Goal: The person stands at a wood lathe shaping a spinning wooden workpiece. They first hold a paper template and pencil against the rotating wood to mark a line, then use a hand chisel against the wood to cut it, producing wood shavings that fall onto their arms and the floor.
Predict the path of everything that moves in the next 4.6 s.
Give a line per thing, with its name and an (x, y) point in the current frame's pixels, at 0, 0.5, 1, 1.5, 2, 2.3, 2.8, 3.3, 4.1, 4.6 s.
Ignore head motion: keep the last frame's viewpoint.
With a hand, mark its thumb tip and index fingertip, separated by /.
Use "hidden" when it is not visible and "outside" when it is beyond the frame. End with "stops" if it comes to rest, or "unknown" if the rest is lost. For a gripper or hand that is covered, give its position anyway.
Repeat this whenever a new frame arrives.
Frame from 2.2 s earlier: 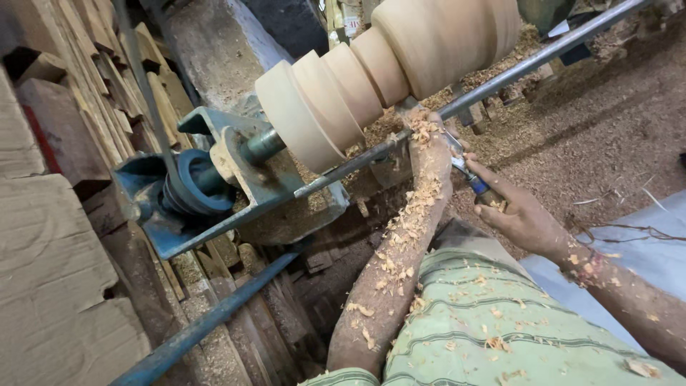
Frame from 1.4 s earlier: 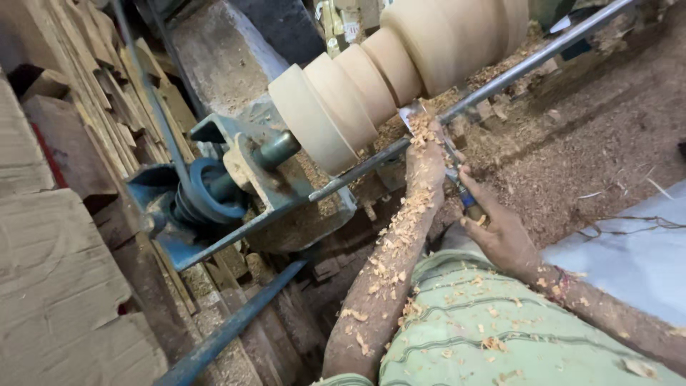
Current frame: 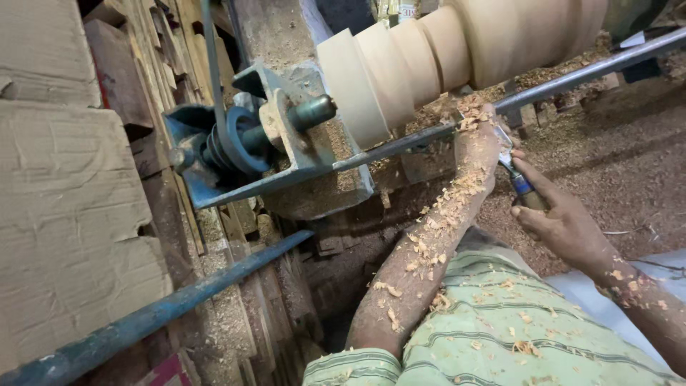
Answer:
gouge chisel with blue-collared handle: (506, 159) (492, 169) (475, 174) (497, 168) (509, 159) (506, 164) (505, 187) (507, 195) (512, 156) (517, 175)
left hand: (489, 106)/(503, 123) (484, 114)/(494, 130) (469, 121)/(479, 142) (482, 116)/(497, 133) (486, 111)/(500, 126) (488, 111)/(501, 127) (485, 145)/(506, 148) (489, 173)/(513, 184) (491, 117)/(508, 130) (512, 140)/(530, 159)
right hand: (511, 213)/(516, 159) (491, 223)/(502, 173) (472, 226)/(487, 179) (502, 215)/(509, 165) (520, 216)/(521, 166) (514, 218)/(518, 163) (521, 249)/(525, 205) (514, 252)/(524, 207) (528, 214)/(526, 164) (527, 234)/(539, 189)

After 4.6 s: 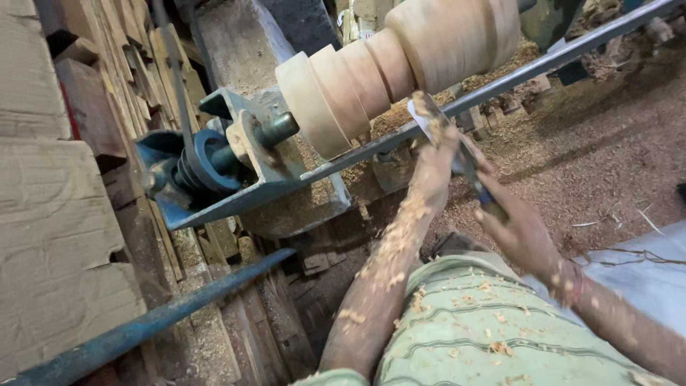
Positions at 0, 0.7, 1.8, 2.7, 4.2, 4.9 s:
gouge chisel with blue-collared handle: (463, 163) (454, 155) (440, 163) (421, 170) (453, 156) (460, 150)
left hand: (452, 131)/(470, 147) (431, 118)/(450, 131) (427, 120)/(443, 137) (413, 128)/(425, 151) (433, 129)/(453, 145) (447, 119)/(461, 132)
right hand: (479, 216)/(485, 174) (469, 204)/(467, 160) (444, 213)/(451, 171) (421, 218)/(431, 177) (467, 204)/(465, 155) (477, 199)/(471, 156)

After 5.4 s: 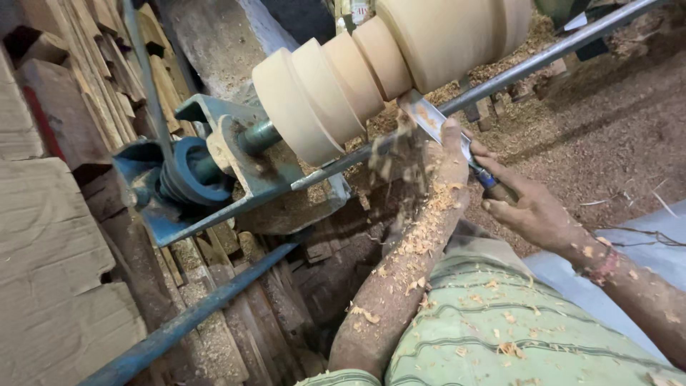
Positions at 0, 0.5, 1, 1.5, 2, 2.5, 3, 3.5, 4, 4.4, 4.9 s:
gouge chisel with blue-collared handle: (465, 153) (454, 164) (459, 165) (467, 153) (477, 183) (461, 166) (467, 152) (462, 172) (470, 150) stops
left hand: (450, 122)/(466, 137) (442, 129)/(456, 139) (438, 132)/(455, 145) (441, 115)/(457, 127) (456, 152)/(463, 150) (443, 134)/(459, 141) (445, 114)/(460, 122) (448, 142)/(459, 146) (449, 116)/(462, 122) (451, 115)/(466, 125) (449, 110)/(464, 123)
right hand: (487, 208)/(482, 158) (465, 217)/(469, 168) (478, 216)/(477, 171) (483, 204)/(478, 152) (497, 231)/(492, 193) (481, 219)/(478, 173) (487, 204)/(483, 155) (481, 226)/(477, 177) (491, 203)/(486, 153) (492, 203)/(487, 152) (490, 199)/(483, 148)

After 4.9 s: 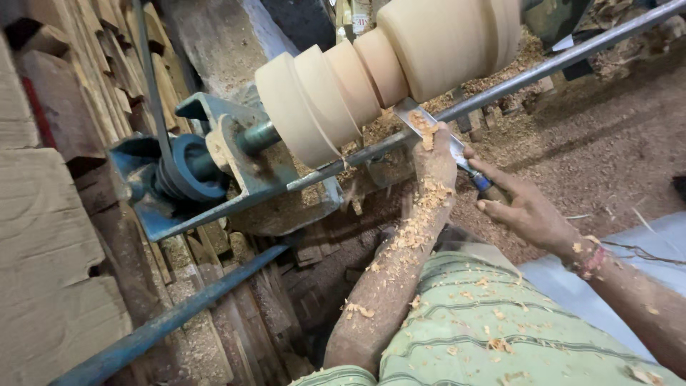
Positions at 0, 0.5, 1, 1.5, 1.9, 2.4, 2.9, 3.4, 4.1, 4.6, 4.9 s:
gouge chisel with blue-collared handle: (461, 159) (457, 155) (451, 183) (458, 156) (461, 154) (454, 185) (434, 174) (424, 184) (425, 182) stops
left hand: (441, 123)/(455, 136) (440, 123)/(449, 132) (443, 150)/(453, 145) (440, 125)/(444, 130) (441, 121)/(452, 130) (441, 145)/(453, 151) (420, 132)/(436, 147) (412, 134)/(428, 161) (415, 135)/(424, 153) (417, 134)/(432, 157) (419, 133)/(434, 155)
right hand: (476, 209)/(472, 160) (476, 207)/(471, 160) (462, 238)/(463, 192) (477, 208)/(475, 164) (480, 204)/(476, 158) (464, 237)/(462, 187) (442, 230)/(446, 182) (426, 233)/(436, 187) (425, 232)/(434, 188) (430, 230)/(438, 187) (431, 230)/(441, 183)

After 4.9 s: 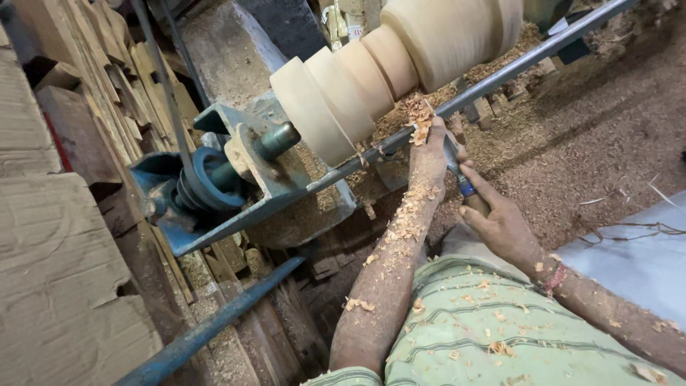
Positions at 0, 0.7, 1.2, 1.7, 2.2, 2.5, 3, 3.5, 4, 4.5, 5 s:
gouge chisel with blue-collared handle: (453, 165) (454, 171) (458, 163) (451, 167) (447, 167) (456, 163) (468, 155) (446, 172) (434, 175) (436, 175) (494, 234)
left hand: (437, 119)/(453, 140) (431, 131)/(452, 143) (439, 118)/(456, 129) (432, 118)/(448, 132) (432, 120)/(448, 132) (437, 116)/(455, 129) (441, 112)/(460, 128) (427, 124)/(445, 141) (418, 129)/(433, 147) (420, 128)/(436, 145) (468, 220)/(471, 230)
right hand: (462, 212)/(466, 164) (463, 224)/(466, 179) (472, 212)/(475, 163) (462, 215)/(465, 169) (459, 215)/(461, 170) (468, 213)/(470, 167) (486, 204)/(482, 158) (453, 222)/(461, 173) (440, 224)/(447, 173) (445, 228)/(449, 179) (509, 282)/(514, 253)

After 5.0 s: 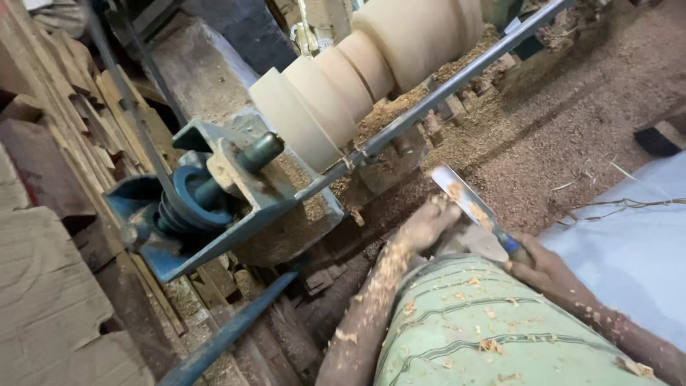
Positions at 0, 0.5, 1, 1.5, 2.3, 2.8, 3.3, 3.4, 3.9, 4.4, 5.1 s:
gouge chisel with blue-collared handle: (485, 220) (435, 120) (416, 115) (416, 115) hidden hidden hidden hidden hidden hidden hidden
flat chisel with worn wooden handle: hidden hidden hidden hidden hidden (504, 58) (522, 63) (537, 105) (501, 179) (449, 157) (451, 153)
left hand: (458, 208)/(462, 219) (381, 263)/(385, 271) (386, 271)/(390, 279) (376, 270)/(378, 279) (372, 266)/(373, 269) (386, 279)/(386, 286) (400, 264)/(400, 269) (413, 250)/(413, 254) (476, 140)/(491, 141) (416, 120)/(441, 128) (413, 110)/(439, 122)
right hand: (505, 264)/(506, 236) (434, 133)/(438, 137) (438, 136)/(433, 124) (401, 155)/(401, 151) (530, 95)/(533, 84) (497, 57)/(502, 48) (543, 95)/(537, 90) (557, 150)/(565, 132) (531, 227)/(531, 183) (468, 202)/(464, 151) (468, 196)/(461, 148)

